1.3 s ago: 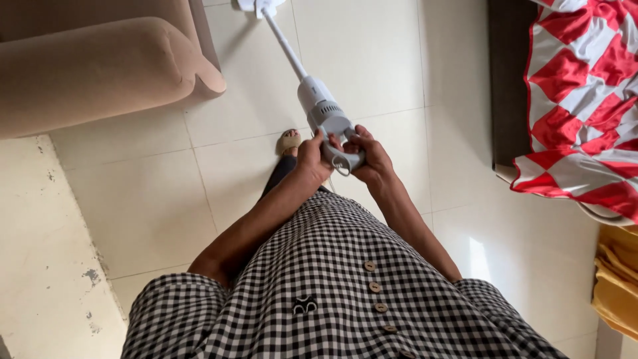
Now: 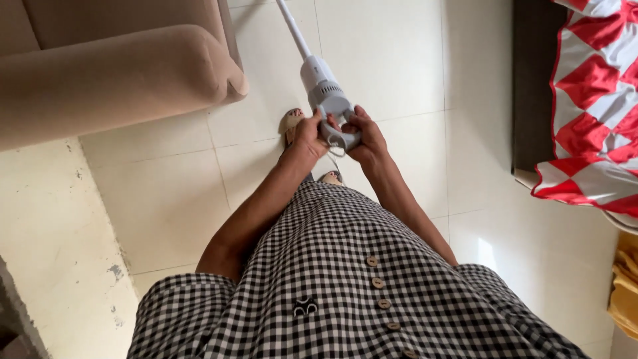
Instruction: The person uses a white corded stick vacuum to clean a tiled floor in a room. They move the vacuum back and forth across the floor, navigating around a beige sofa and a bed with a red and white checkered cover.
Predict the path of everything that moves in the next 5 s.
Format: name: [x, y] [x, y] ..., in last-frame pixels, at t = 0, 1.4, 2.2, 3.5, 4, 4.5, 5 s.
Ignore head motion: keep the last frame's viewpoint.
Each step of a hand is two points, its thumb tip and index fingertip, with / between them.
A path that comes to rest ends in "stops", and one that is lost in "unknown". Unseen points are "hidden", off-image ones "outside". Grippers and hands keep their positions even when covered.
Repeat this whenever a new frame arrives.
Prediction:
white corded stick vacuum: [321, 80] outside [345, 28] outside outside [413, 51] outside
left hand: [317, 106]/[329, 113] [294, 9]/[303, 17] [338, 71]/[348, 81] outside outside [400, 91]/[410, 103] [403, 15]/[409, 25]
right hand: [346, 115]/[355, 107] outside [378, 65]/[374, 71] outside outside [449, 92]/[445, 95] outside

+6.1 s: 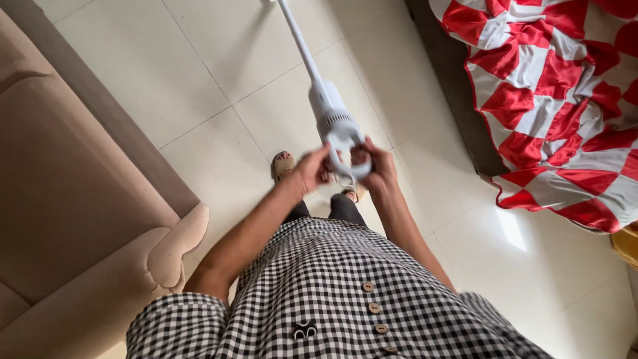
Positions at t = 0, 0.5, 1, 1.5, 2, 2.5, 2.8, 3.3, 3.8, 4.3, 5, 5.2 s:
white corded stick vacuum: [329, 105] [384, 123] [454, 178] [438, 82] [513, 204] [491, 174] [489, 214] [444, 216] [426, 248] [456, 319] [415, 267] [423, 279]
left hand: [331, 140]/[340, 153] [385, 153]/[391, 166] [459, 205]/[455, 221] [436, 103]/[432, 118] [529, 232]/[521, 248] [494, 186]/[489, 199] [499, 232]/[496, 244] [449, 233]/[451, 238] [424, 256]/[430, 259] [478, 342]/[465, 338] [415, 277]/[422, 281] [423, 285]/[428, 294]
right hand: [362, 142]/[365, 138] [425, 151]/[417, 156] [504, 213]/[501, 216] [480, 113]/[477, 123] [568, 248]/[571, 249] [526, 201]/[533, 207] [534, 246]/[542, 247] [481, 244]/[482, 242] [468, 285]/[469, 273] outside [447, 285]/[448, 294] [458, 307]/[459, 317]

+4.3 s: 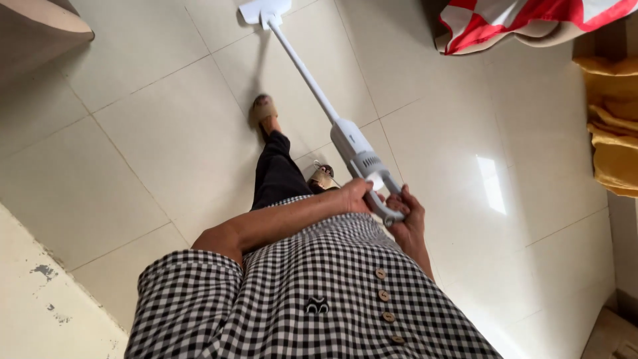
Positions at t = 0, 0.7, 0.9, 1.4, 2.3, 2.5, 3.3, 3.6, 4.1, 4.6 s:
white corded stick vacuum: [353, 146] [281, 28] [289, 44] [323, 80] [347, 171] [353, 204] [173, 62] [197, 105] [237, 184] [148, 97]
left hand: [380, 181]/[372, 191] [287, 54]/[300, 69] [299, 73]/[309, 92] [336, 111]/[336, 132] [365, 201]/[364, 212] [381, 238]/[381, 249] [185, 83]/[199, 88] [198, 129]/[212, 131] [254, 214]/[275, 220] [191, 140]/[193, 155]
right hand: [401, 191]/[406, 186] [327, 65]/[325, 72] [332, 81]/[330, 93] [360, 126]/[360, 130] [391, 208]/[392, 208] [401, 247]/[398, 234] [210, 118]/[205, 100] [244, 158]/[251, 133] [262, 233]/[269, 219] [171, 141]/[194, 119]

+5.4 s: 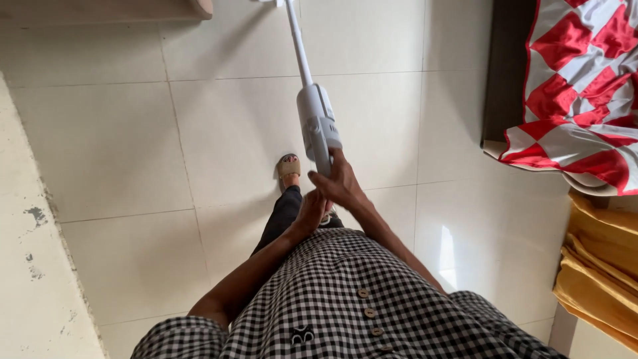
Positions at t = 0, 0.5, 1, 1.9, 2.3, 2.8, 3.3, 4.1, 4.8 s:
white corded stick vacuum: [316, 113] [310, 75] [339, 194] [307, 7] [315, 64] [348, 222] [368, 265] [320, 48] [332, 181]
left hand: [327, 185]/[329, 207] [320, 142]/[322, 136] [332, 231]/[338, 241] [324, 30]/[317, 46] [332, 91]/[323, 101] [371, 250]/[361, 246] [394, 282]/[385, 280] [330, 71]/[326, 78] [347, 198]/[337, 196]
right hand: [306, 174]/[321, 152] [303, 134]/[317, 117] [329, 266]/[337, 218] [300, 55]/[319, 22] [309, 110]/[328, 78] [347, 271]/[361, 237] [374, 335]/[383, 291] [314, 92]/[330, 63] [321, 230]/[338, 199]

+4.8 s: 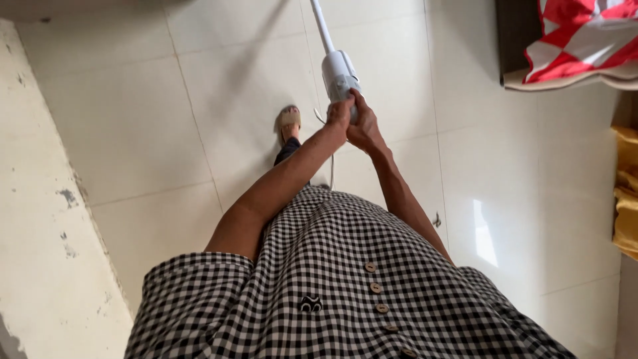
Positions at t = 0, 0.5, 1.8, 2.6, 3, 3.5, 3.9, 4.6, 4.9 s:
white corded stick vacuum: [340, 75] [392, 192] [315, 55] [338, 166] [294, 119] [313, 153] [280, 130] [269, 137] [292, 163]
left hand: [358, 95]/[349, 106] [425, 208]/[417, 216] [331, 76]/[328, 84] [374, 176]/[375, 183] [329, 122]/[332, 134] [336, 159]/[337, 167] [298, 142]/[300, 146] [289, 148]/[298, 152] [315, 167]/[326, 171]
right hand: [334, 121]/[348, 90] [404, 252]/[406, 207] [326, 106]/[326, 69] [359, 212]/[354, 174] [306, 153]/[309, 125] [330, 213]/[320, 169] [300, 182]/[288, 143] [291, 195]/[276, 152] [319, 226]/[299, 176]

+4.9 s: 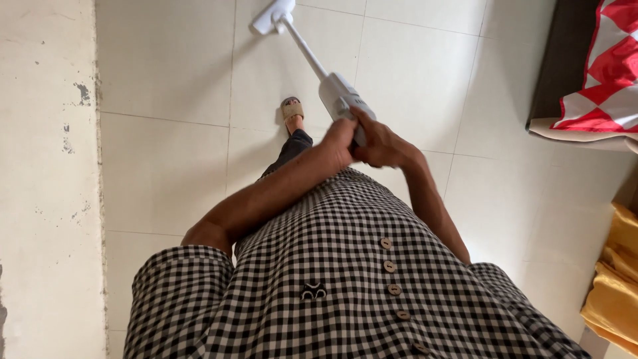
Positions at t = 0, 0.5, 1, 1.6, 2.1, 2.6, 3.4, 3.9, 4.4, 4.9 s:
white corded stick vacuum: [341, 98] [320, 72] [342, 107] [341, 104] [328, 51] [344, 91] [359, 96] [371, 77] [377, 75] [376, 91]
left hand: [359, 112]/[363, 125] [329, 92]/[336, 101] [369, 122]/[364, 132] [362, 113]/[357, 125] [349, 69]/[339, 75] [357, 108]/[348, 116] [368, 105]/[365, 117] [392, 82]/[383, 95] [400, 88]/[392, 102] [382, 105]/[377, 116]
right hand: [352, 158]/[347, 109] [326, 131]/[322, 86] [348, 167]/[345, 118] [340, 158]/[351, 112] [323, 101]/[335, 63] [332, 137]/[351, 102] [347, 141]/[370, 97] [367, 112]/[384, 85] [360, 107]/[384, 83] [360, 137]/[374, 101]

